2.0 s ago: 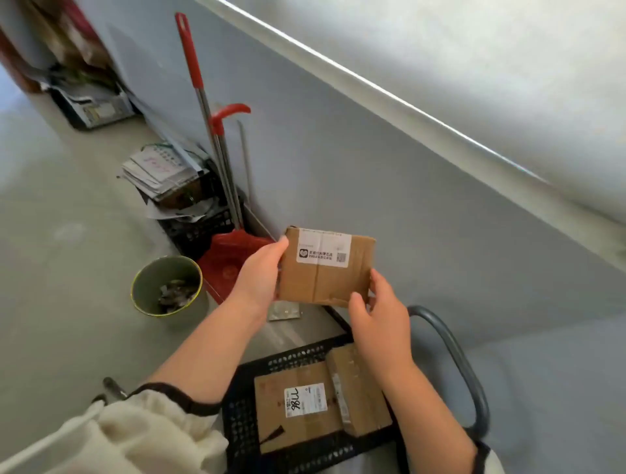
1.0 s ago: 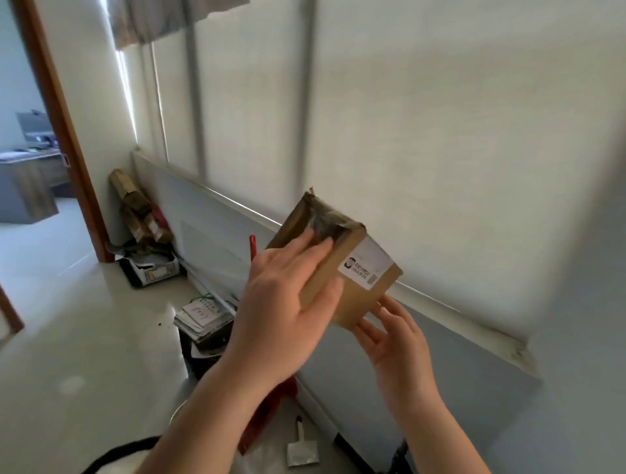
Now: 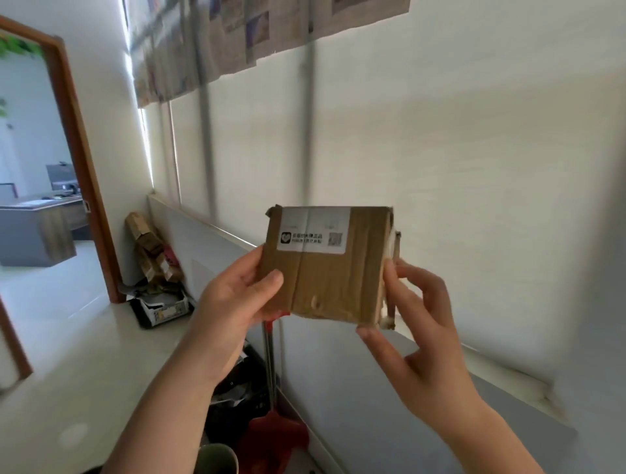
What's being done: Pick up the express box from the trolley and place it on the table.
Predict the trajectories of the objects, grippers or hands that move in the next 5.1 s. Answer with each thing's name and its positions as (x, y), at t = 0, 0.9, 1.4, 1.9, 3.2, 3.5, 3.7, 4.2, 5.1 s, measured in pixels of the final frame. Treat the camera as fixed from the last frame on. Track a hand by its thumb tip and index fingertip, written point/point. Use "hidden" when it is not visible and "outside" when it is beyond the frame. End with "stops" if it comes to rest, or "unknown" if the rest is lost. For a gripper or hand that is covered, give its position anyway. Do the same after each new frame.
small crumpled taped cardboard box: (331, 265) (357, 242) (355, 289) (380, 372) hidden hidden hidden hidden hidden
left hand: (291, 279)/(289, 245) (327, 241)/(313, 235) (285, 237)/(306, 280) (341, 344)/(344, 354) unknown
right hand: (362, 322)/(380, 253) (429, 283)/(414, 219) (390, 294)/(389, 274) (424, 357)/(415, 376) unknown

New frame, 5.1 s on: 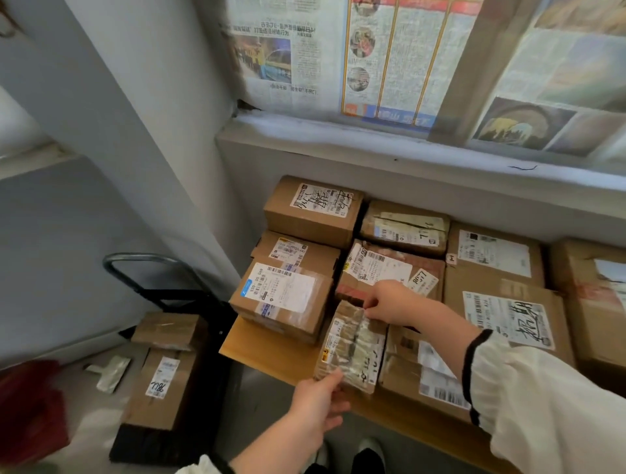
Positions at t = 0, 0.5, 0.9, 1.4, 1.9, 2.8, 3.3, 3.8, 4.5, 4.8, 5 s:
long narrow cardboard box marked DS-5B: (169, 331) (169, 331) (169, 331) (169, 331) (169, 331) (163, 331) (41, 305) outside outside outside outside
left hand: (342, 369)/(343, 383) (337, 368)/(340, 382) (339, 363)/(342, 378) (214, 379)/(232, 388) (64, 428)/(94, 422) (147, 334)/(151, 333) (14, 319)/(9, 309) outside outside outside outside
right hand: (364, 310)/(364, 312) (357, 307)/(362, 310) (362, 307)/(361, 309) (262, 286)/(261, 284) (119, 315)/(116, 321) (166, 325)/(169, 321) (52, 304)/(51, 293) outside outside outside outside

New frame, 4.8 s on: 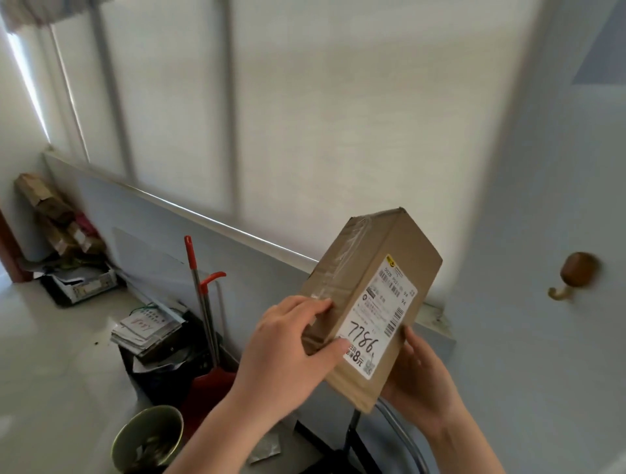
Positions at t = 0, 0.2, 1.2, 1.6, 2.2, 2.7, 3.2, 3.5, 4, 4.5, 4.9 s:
long narrow cardboard box marked DS-5B: (367, 305) (371, 288) (350, 256) (320, 297) (332, 264) (341, 298) (357, 325) (366, 352) outside hidden hidden
left hand: (352, 338)/(337, 289) (352, 330)/(336, 281) (315, 331)/(309, 258) (293, 284)/(296, 255) (282, 206)/(306, 209) (303, 277)/(318, 242) (298, 275)/(313, 260) (320, 318)/(341, 326) outside unknown
right hand: (403, 333)/(363, 317) (409, 317)/(368, 299) (390, 252)/(363, 268) (366, 261)/(350, 277) (374, 253)/(379, 212) (395, 262)/(382, 247) (415, 287)/(402, 281) (418, 367)/(412, 342) unknown

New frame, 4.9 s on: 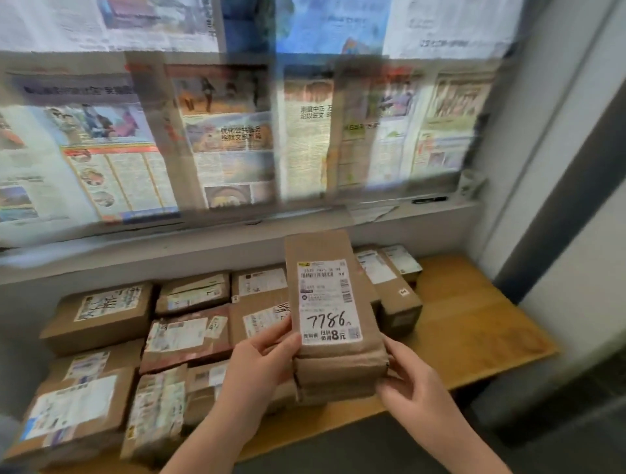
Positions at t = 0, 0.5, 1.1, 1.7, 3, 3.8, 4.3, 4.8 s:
long narrow cardboard box marked DS-5B: (333, 313) (415, 338) (385, 344) (382, 345) hidden hidden hidden hidden
left hand: (302, 335)/(301, 313) (381, 318)/(392, 314) (350, 328)/(359, 323) (351, 329)/(353, 320) outside outside outside outside
right hand: (366, 380)/(365, 327) (418, 356)/(412, 354) (389, 356)/(385, 360) (388, 357)/(387, 366) outside outside outside outside

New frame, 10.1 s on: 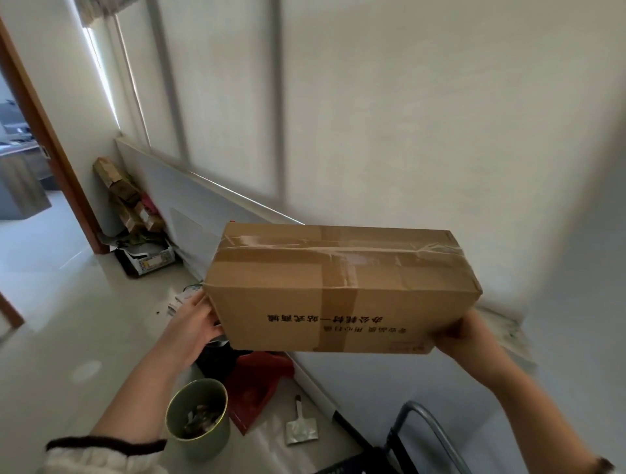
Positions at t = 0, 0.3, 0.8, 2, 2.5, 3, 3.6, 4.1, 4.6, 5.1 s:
large flat cardboard box with red logo: (340, 288) (352, 298) (307, 413) hidden hidden hidden hidden hidden hidden hidden
left hand: (219, 290)/(237, 284) (186, 270)/(231, 276) (127, 391)/(177, 369) unknown
right hand: (433, 340)/(426, 314) (518, 309)/(466, 306) (479, 442)/(434, 438) unknown

